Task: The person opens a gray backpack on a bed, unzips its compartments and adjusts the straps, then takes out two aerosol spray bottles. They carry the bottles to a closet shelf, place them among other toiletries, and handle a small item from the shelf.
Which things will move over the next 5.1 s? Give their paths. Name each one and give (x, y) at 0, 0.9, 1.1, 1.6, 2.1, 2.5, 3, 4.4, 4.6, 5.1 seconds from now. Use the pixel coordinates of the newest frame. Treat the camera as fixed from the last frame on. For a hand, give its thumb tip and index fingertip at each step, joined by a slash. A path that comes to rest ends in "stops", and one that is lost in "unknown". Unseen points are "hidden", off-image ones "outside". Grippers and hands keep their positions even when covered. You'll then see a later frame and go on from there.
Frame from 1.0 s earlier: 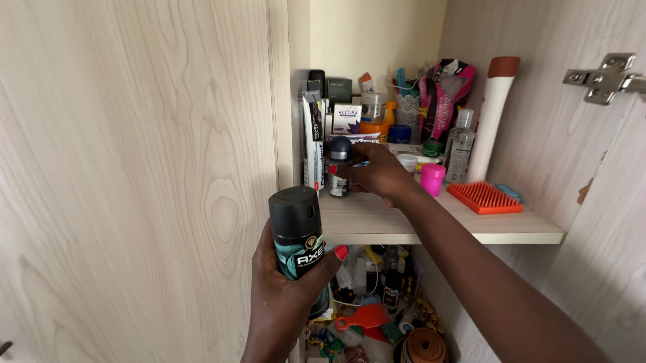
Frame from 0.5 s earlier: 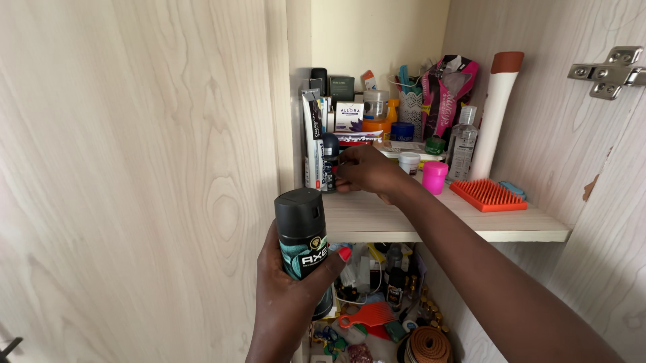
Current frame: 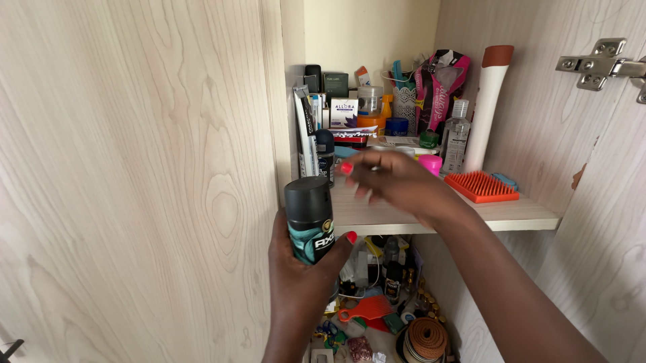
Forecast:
black and teal Axe spray can: (313, 237) (370, 143) (358, 146) (348, 145) (354, 143) (425, 58) (415, 91) (388, 117) (388, 117) hidden
left hand: (351, 236)/(320, 213) (352, 244)/(316, 193) (348, 250)/(319, 196) (346, 250)/(327, 202) (376, 210)/(355, 177) (395, 168)/(391, 129) (395, 175)/(391, 145) (301, 201)/(307, 173) (200, 260)/(213, 227) unknown
right hand: (353, 172)/(346, 174) (366, 145)/(370, 132) (352, 146)/(363, 137) (337, 155)/(363, 131) (346, 143)/(360, 104) (405, 54)/outside (387, 76)/(397, 28) (346, 147)/(331, 137) (269, 226)/(253, 220) unknown

